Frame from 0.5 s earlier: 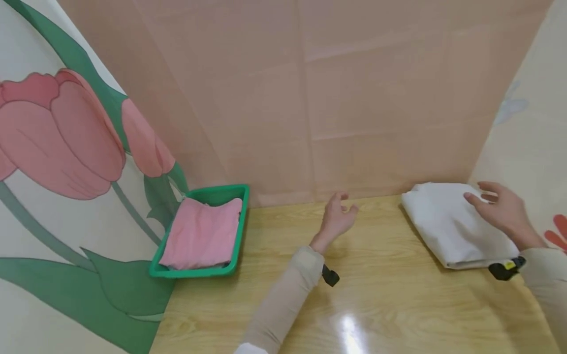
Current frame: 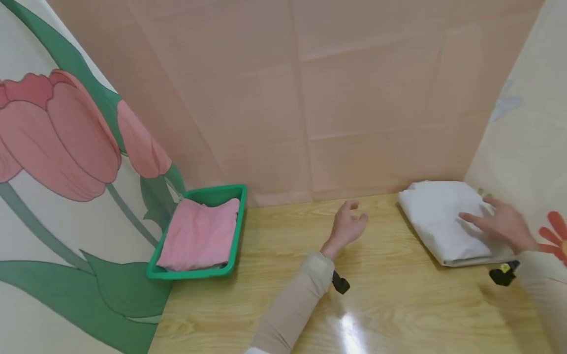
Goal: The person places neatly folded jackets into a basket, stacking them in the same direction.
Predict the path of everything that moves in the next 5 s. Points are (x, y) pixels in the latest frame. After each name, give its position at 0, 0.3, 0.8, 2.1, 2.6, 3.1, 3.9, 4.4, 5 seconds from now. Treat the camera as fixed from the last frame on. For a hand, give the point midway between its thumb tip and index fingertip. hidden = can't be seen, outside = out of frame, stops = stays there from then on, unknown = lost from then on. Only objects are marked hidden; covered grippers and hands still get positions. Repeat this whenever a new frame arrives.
folded white jacket: (453, 222) (453, 222) (447, 222) (444, 235) (444, 238) (440, 240) (432, 239) (420, 235) (404, 236)
left hand: (375, 208) (380, 213) (402, 222) (415, 231) (415, 232) (415, 233) (412, 232) (402, 226) (382, 225)
right hand: (488, 206) (485, 215) (481, 215) (483, 225) unknown

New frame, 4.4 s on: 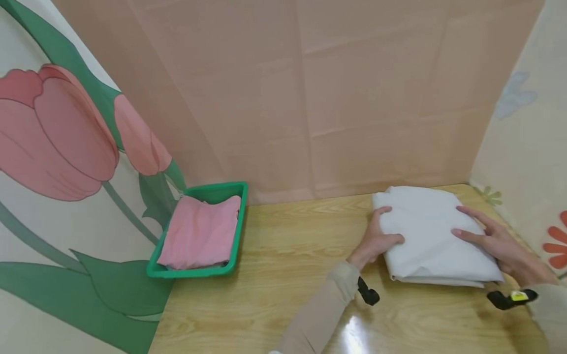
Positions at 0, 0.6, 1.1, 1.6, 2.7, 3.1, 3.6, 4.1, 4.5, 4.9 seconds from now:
folded white jacket: (428, 235) (410, 236) (388, 237) (363, 232) (313, 225) (293, 224) (272, 224) (251, 223) (234, 220) (215, 216)
left hand: (408, 225) (387, 224) (366, 225) (341, 220) (290, 213) (271, 213) (251, 211) (232, 210) (215, 208) (197, 205)
right hand: (468, 218) (451, 220) (431, 220) (402, 218) (350, 211) (330, 211) (311, 210) (291, 210) (274, 208) (257, 204)

